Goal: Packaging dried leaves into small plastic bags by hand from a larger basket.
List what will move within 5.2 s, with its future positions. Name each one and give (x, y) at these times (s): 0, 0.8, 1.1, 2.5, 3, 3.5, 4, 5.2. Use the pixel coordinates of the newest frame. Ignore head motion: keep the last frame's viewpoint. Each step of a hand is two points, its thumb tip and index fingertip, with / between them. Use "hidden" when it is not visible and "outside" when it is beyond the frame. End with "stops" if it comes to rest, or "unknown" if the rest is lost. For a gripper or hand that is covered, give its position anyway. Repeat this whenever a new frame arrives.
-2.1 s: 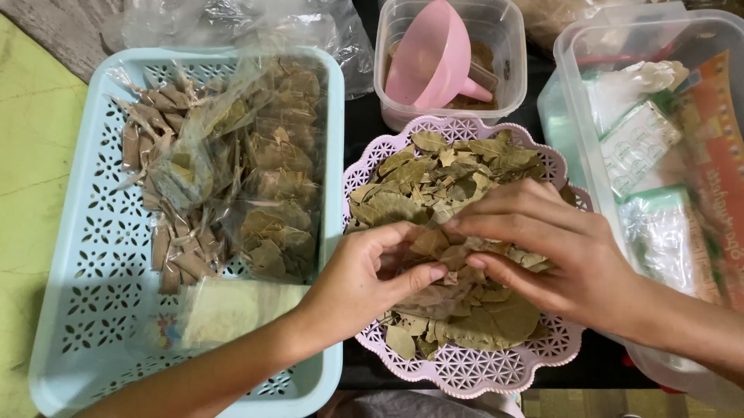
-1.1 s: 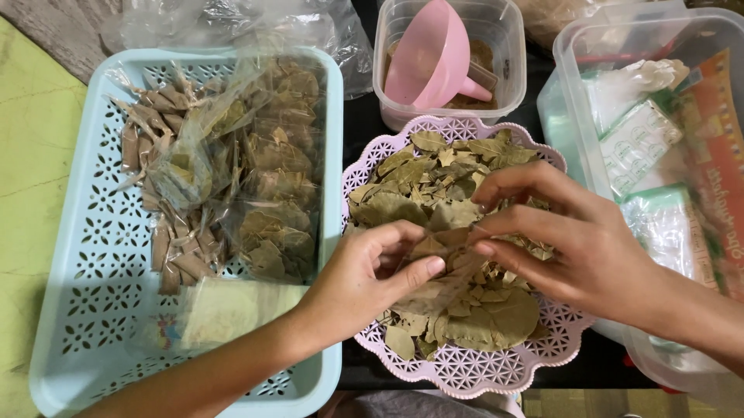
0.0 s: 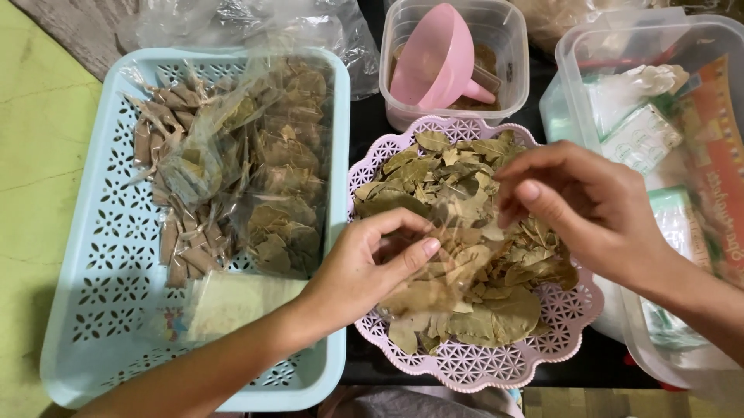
small clear plastic bag filled with leaves: (442, 265) (396, 228) (211, 144) (210, 110) stops
small empty clear plastic bag: hidden hidden hidden hidden (278, 317) (302, 294) (430, 295) (435, 268)
left hand: (435, 250)/(440, 246) (353, 247)/(356, 239) (144, 149)/(130, 128) (296, 306)/(307, 284) (297, 294)/(295, 292) (343, 263)/(333, 276) (425, 250)/(427, 253) (439, 266)/(437, 264)
right hand: (522, 192)/(500, 179) (482, 203)/(464, 197) (482, 211)/(464, 203) (479, 212)/(462, 204) (470, 214)/(456, 205) (468, 220)/(451, 211) (468, 235)/(448, 224) (469, 252)/(466, 220)

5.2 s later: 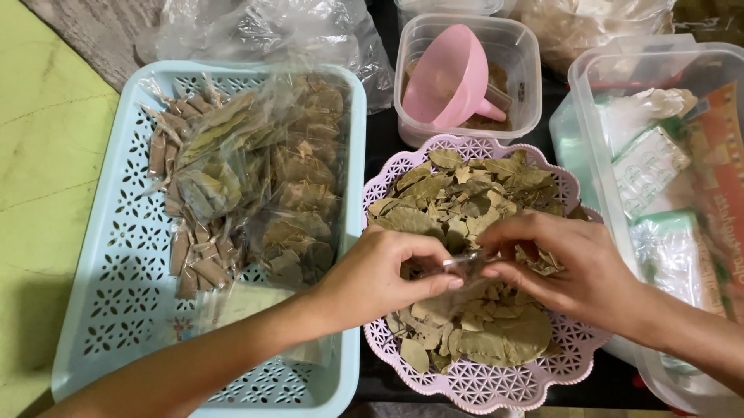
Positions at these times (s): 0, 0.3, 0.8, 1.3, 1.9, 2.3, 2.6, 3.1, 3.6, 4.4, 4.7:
small empty clear plastic bag: (451, 288) (448, 284) (446, 294) (444, 295) (449, 283) (455, 287) (445, 290) (449, 290) (445, 287) (438, 282) (435, 274)
large broad dried leaf: (503, 337) (503, 337) (503, 337) (503, 337) (503, 337) (503, 337) (503, 337) (503, 337) (503, 337) (493, 320) (493, 272)
left hand: (455, 286)/(453, 284) (460, 290)/(463, 276) (455, 285)/(448, 286) (455, 282)/(454, 280) (447, 279)/(457, 270) (457, 290)/(460, 274) (453, 293)/(446, 285) (452, 292)/(441, 277) (447, 286)/(449, 270) (445, 280)/(445, 270) (442, 274)/(442, 265)
right hand: (486, 274)/(484, 242) (490, 274)/(480, 261) (498, 263)/(485, 249) (484, 283)/(475, 265) (484, 271)/(480, 254) (484, 287)/(473, 273) (482, 296)/(476, 280) (521, 209)/(506, 212) (490, 279)/(494, 270) (498, 312)/(501, 307) (504, 256)/(500, 249)

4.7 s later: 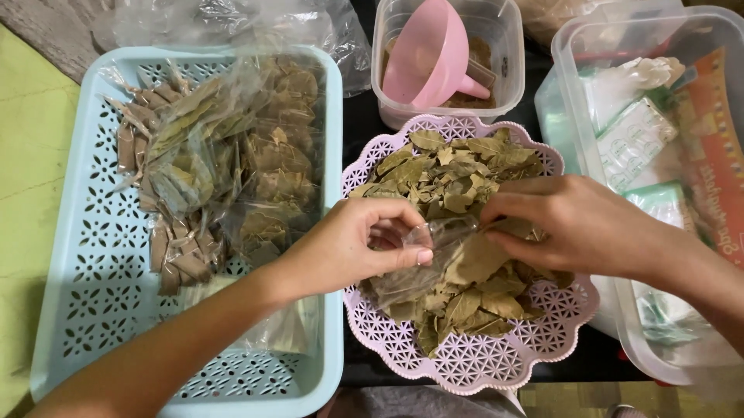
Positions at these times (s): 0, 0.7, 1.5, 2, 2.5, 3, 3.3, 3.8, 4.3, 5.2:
small empty clear plastic bag: (418, 261) (423, 251) (424, 267) (427, 278) (426, 279) (418, 277) (414, 278) (416, 263) (428, 261) (426, 263)
large broad dried leaf: (479, 255) (488, 231) (479, 202) (490, 197) (508, 195) (496, 190) (481, 212) (496, 178) (503, 169) (503, 173)
left hand: (425, 260)/(426, 252) (419, 244)/(423, 234) (428, 267)/(429, 260) (432, 280)/(429, 267) (435, 278)/(422, 265) (429, 269)/(434, 260) (419, 257)/(435, 250) (412, 244)/(438, 239) (429, 252)/(434, 248) (423, 248)/(431, 237)
right hand: (490, 239)/(486, 232) (495, 199)/(482, 173) (491, 229)/(477, 215) (536, 176)/(537, 161) (575, 186)/(586, 177) (551, 209)/(550, 230) (532, 223)/(554, 207) (551, 183)/(585, 173) (553, 167)/(578, 113) (554, 185)/(593, 120)

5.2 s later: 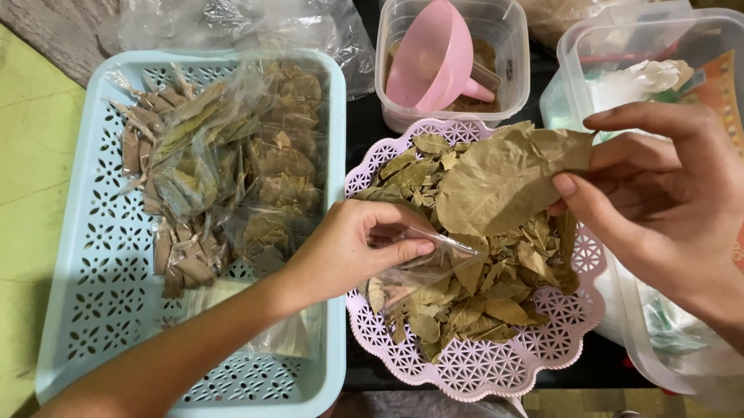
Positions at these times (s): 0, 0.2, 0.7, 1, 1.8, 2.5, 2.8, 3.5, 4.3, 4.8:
small empty clear plastic bag: (428, 267) (425, 267) (421, 272) (418, 275) (408, 270) (404, 278) (403, 280) (407, 275) (408, 274) (422, 265)
large broad dried leaf: (506, 178) (502, 189) (490, 203) (482, 216) (475, 209) (465, 224) (470, 229) (462, 243) (462, 237) (505, 183)
left hand: (424, 251)/(432, 240) (427, 258)/(426, 250) (428, 263)/(428, 244) (429, 261)/(430, 244) (427, 252)/(436, 239) (424, 244)/(425, 209) (427, 243)/(432, 217) (431, 260)/(433, 216) (428, 253)/(433, 207) (425, 254)/(430, 207)
right hand: (558, 189)/(597, 124) (556, 196)/(594, 130) (542, 210)/(574, 145) (536, 218)/(574, 166) (526, 205)/(551, 165) (508, 226)/(500, 185) (499, 234)/(481, 190) (492, 256)/(478, 214) (492, 251)/(482, 202) (555, 175)/(535, 148)

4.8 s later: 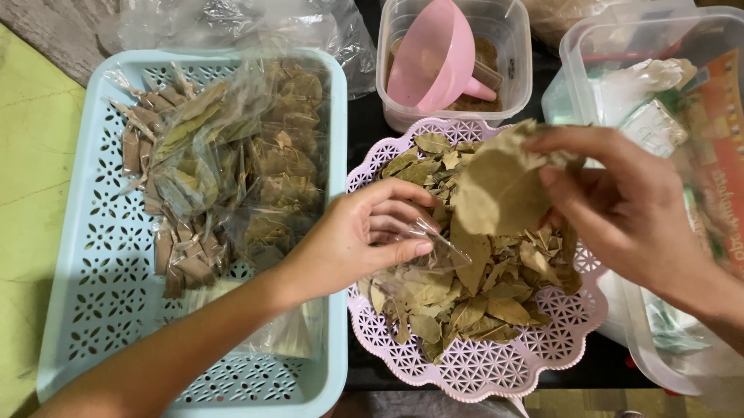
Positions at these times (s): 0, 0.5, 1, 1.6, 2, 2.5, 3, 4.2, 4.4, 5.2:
small empty clear plastic bag: (423, 265) (428, 264) (431, 283) (431, 283) (433, 283) (427, 279) (427, 276) (410, 268) stops
large broad dried leaf: (507, 182) (483, 224) (481, 222) (481, 223) (481, 228) (480, 226) (539, 166) (478, 216) (472, 231) (474, 227)
left hand: (426, 254)/(432, 206) (432, 261)/(439, 209) (431, 262)/(439, 216) (437, 262)/(445, 234) (431, 250)/(442, 237) (434, 259)/(446, 246) (437, 269)/(438, 250) (439, 258)/(438, 243) (438, 255)/(434, 255) (430, 246)/(431, 236)
right hand: (557, 175)/(537, 148) (481, 249)/(469, 229) (490, 240)/(486, 220) (489, 249)/(484, 224) (484, 260)/(481, 234) (476, 260)/(472, 237) (562, 194)/(628, 98) (501, 232)/(511, 221) (486, 251)/(501, 240) (489, 244)/(510, 242)

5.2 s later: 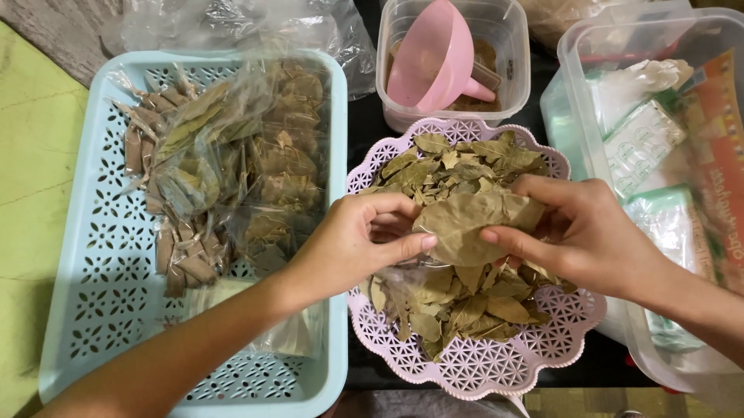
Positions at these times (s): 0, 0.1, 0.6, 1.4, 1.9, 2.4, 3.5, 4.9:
small empty clear plastic bag: (407, 272) (407, 272) (402, 274) (409, 269) (418, 265) (421, 277) (419, 271) (421, 261)
large broad dried leaf: (473, 226) (472, 234) (476, 240) (477, 233) (500, 192) (480, 212) (466, 173) (464, 176)
narrow pointed dried leaf: (470, 276) (470, 276) (470, 276) (470, 276) (470, 276) (470, 276) (470, 276) (505, 207)
left hand: (430, 245)/(431, 235) (426, 244)/(433, 231) (430, 252)/(439, 221) (428, 248)/(432, 213) (428, 249)/(430, 220) (426, 259)/(443, 235) (430, 256)/(441, 229) (427, 247)/(431, 219)
right hand: (488, 243)/(510, 241) (487, 251)/(495, 239) (486, 252)/(500, 248) (487, 242)/(508, 247) (513, 212)/(512, 184) (484, 222)/(492, 176) (498, 190)/(486, 173) (532, 194)/(549, 153)

